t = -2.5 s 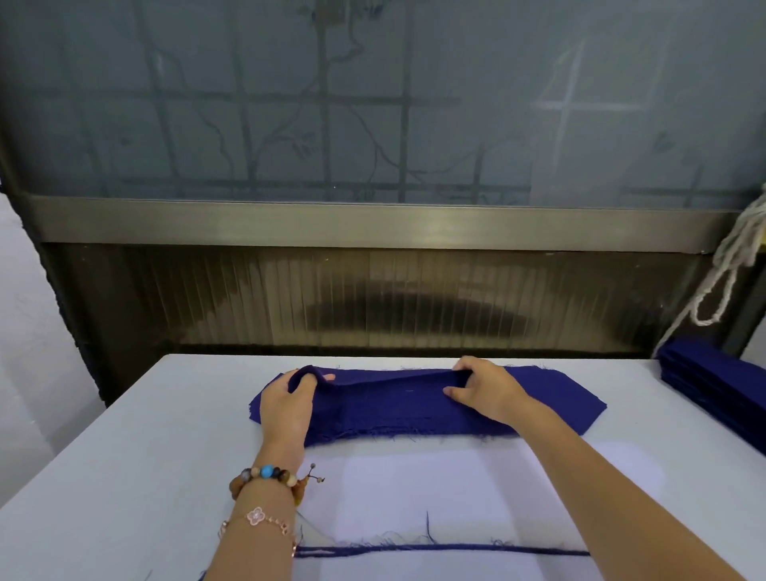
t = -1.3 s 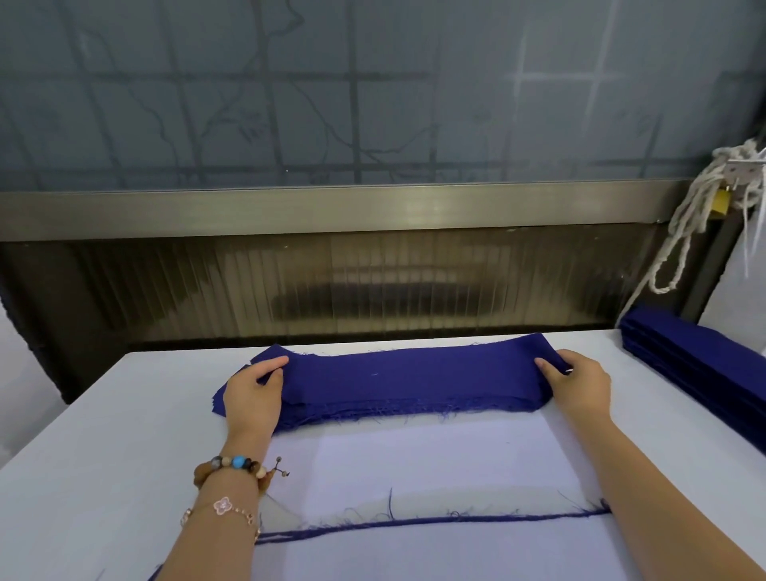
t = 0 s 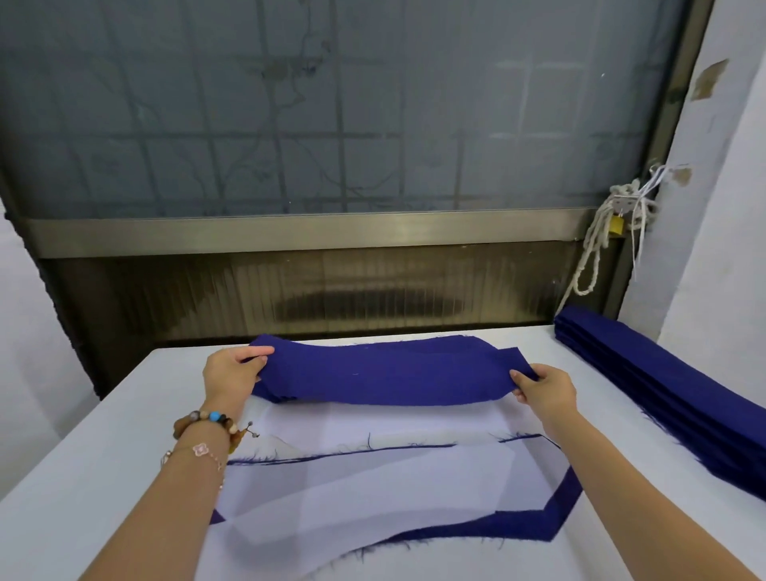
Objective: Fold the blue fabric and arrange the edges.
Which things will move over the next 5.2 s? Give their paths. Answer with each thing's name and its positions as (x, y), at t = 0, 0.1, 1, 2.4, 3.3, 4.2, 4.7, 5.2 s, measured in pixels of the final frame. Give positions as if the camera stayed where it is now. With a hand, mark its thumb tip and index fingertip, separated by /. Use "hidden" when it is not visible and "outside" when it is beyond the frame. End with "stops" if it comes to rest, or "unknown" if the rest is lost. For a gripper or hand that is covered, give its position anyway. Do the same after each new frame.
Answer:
blue fabric piece: (389, 373) (385, 372) (373, 362) stops
white paper pattern: (365, 504) (365, 504) (365, 504) (340, 509) (384, 474) (383, 475) (382, 483) (382, 483)
left hand: (259, 354)/(267, 346) (253, 356)/(260, 347) (254, 366)/(263, 357) (220, 551)/(207, 526) (232, 467)/(224, 467) (223, 474)/(223, 467) (253, 387)/(267, 379) (303, 362)/(308, 362)
right hand: (514, 371)/(515, 376) (507, 371)/(508, 376) (479, 347)/(484, 351) (485, 434)/(492, 441) (534, 435)/(533, 444) (541, 437)/(534, 439) (475, 377)/(468, 373) (427, 356)/(424, 355)

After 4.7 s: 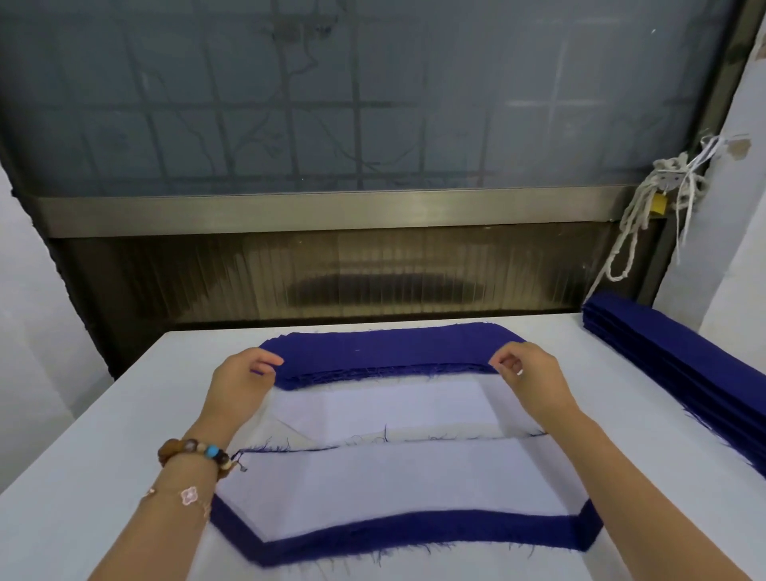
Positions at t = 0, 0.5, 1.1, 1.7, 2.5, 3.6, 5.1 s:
left hand: (264, 374)/(278, 366) (315, 349)/(321, 349) (308, 351)/(276, 339) (305, 347)/(297, 354) (286, 346)/(272, 358) (301, 345)/(268, 339) (255, 318)/(271, 312)
right hand: (498, 368)/(491, 364) (446, 345)/(443, 344) (455, 342)/(452, 327) (456, 345)/(450, 339) (454, 348)/(449, 341) (442, 353)/(440, 343) (430, 354)/(438, 300)

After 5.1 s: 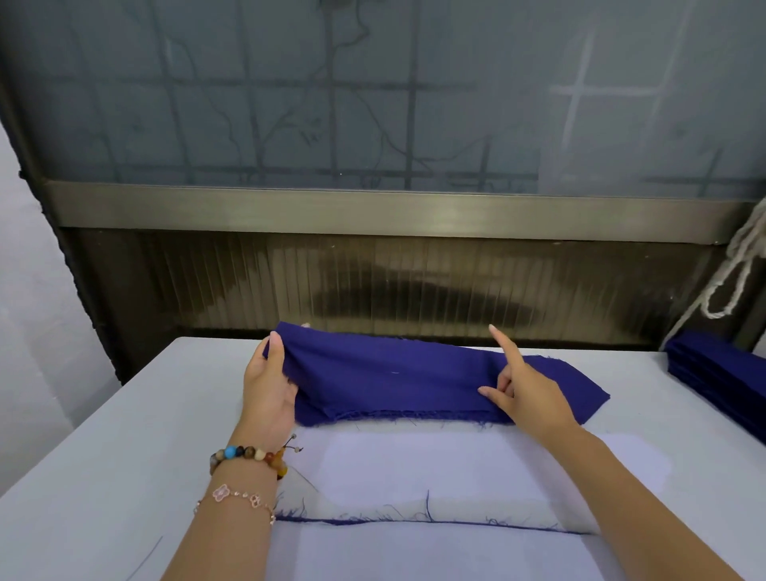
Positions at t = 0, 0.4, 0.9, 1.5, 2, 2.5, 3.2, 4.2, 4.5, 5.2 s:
blue fabric piece: (419, 377) (426, 379) (426, 382) (432, 406) (458, 535) (457, 559) (452, 562) (455, 568) (456, 565) (460, 580)
left hand: (276, 335)/(295, 328) (287, 329)/(303, 333) (280, 347)/(277, 350) (238, 380)/(236, 379) (219, 499)/(222, 507) (223, 526)/(231, 531) (215, 540)/(222, 544) (248, 549)/(256, 545) outside/(278, 569) (355, 431)/(353, 443)
right hand: (480, 392)/(493, 328) (505, 386)/(514, 368) (574, 376)/(581, 382) (648, 432)/(645, 433) (751, 569)/outside outside outside outside outside (521, 455)/(518, 453)

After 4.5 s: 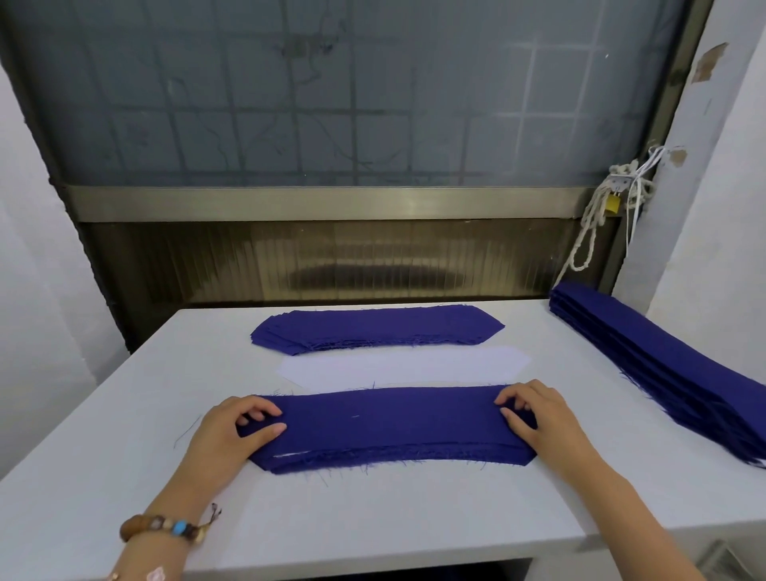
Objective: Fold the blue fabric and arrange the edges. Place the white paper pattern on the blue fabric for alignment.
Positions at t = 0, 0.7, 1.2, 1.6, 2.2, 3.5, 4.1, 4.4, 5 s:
blue fabric piece: (390, 417) (394, 434) stops
left hand: (278, 431)/(279, 419) (324, 349)/(323, 357) (331, 354)/(330, 356) (312, 351)/(294, 352) (306, 346)/(302, 353) (310, 362)/(311, 355) (310, 363)/(312, 356) (302, 361)/(300, 351) (289, 345)/(278, 365)
right hand: (505, 415)/(498, 409) (434, 356)/(433, 356) (406, 358)/(404, 356) (394, 362)/(397, 351) (396, 362)/(398, 351) (411, 359)/(412, 351) (486, 361)/(493, 355) (509, 355)/(514, 355) (505, 348)/(514, 352)

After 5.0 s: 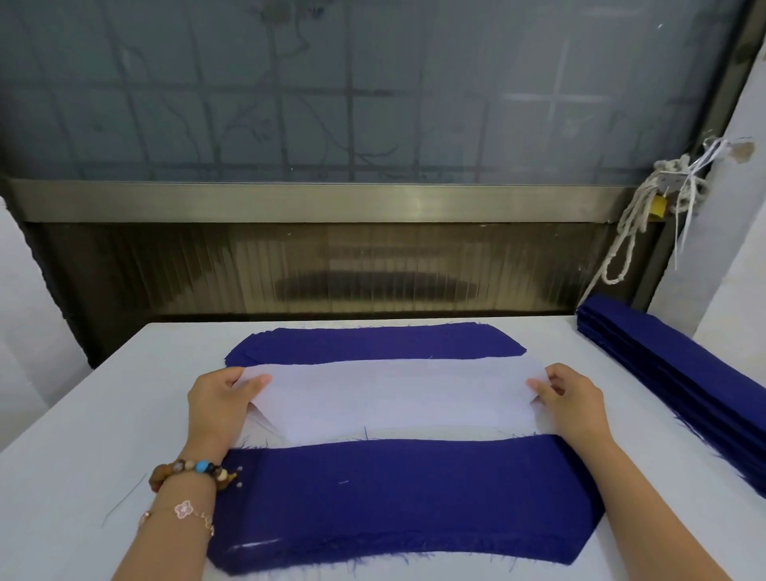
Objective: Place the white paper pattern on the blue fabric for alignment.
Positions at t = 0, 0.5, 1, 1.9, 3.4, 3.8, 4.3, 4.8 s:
white paper pattern: (391, 392) (395, 377) (397, 403) (397, 450) (391, 466) stops
left hand: (267, 375)/(252, 401) (256, 361)/(258, 364) (242, 379)/(242, 383) (221, 448)/(219, 458) (208, 456)/(211, 455) (207, 459)/(210, 464) (203, 457)/(209, 461) (193, 454)/(206, 444)
right hand: (530, 381)/(541, 386) (541, 366)/(540, 364) (560, 395)/(558, 409) (587, 436)/(587, 457) (562, 442)/(575, 454) (573, 456)/(581, 466) (577, 450)/(584, 464) (580, 446)/(580, 436)

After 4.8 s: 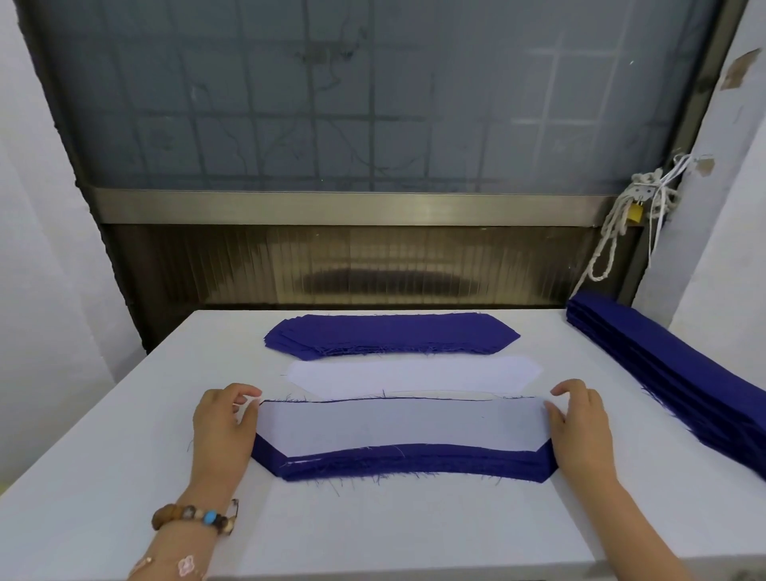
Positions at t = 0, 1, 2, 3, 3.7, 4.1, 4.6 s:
white paper pattern: (412, 374) (412, 374) (412, 374) (396, 370) stops
left hand: (250, 403)/(260, 395) (324, 403)/(307, 412) (361, 355)/(362, 346) (365, 361)/(368, 347) (360, 364)/(357, 360) (344, 357)/(336, 351) (336, 355)/(331, 358)
right hand: (556, 403)/(557, 396) (474, 398)/(494, 401) (399, 367)/(402, 353) stops

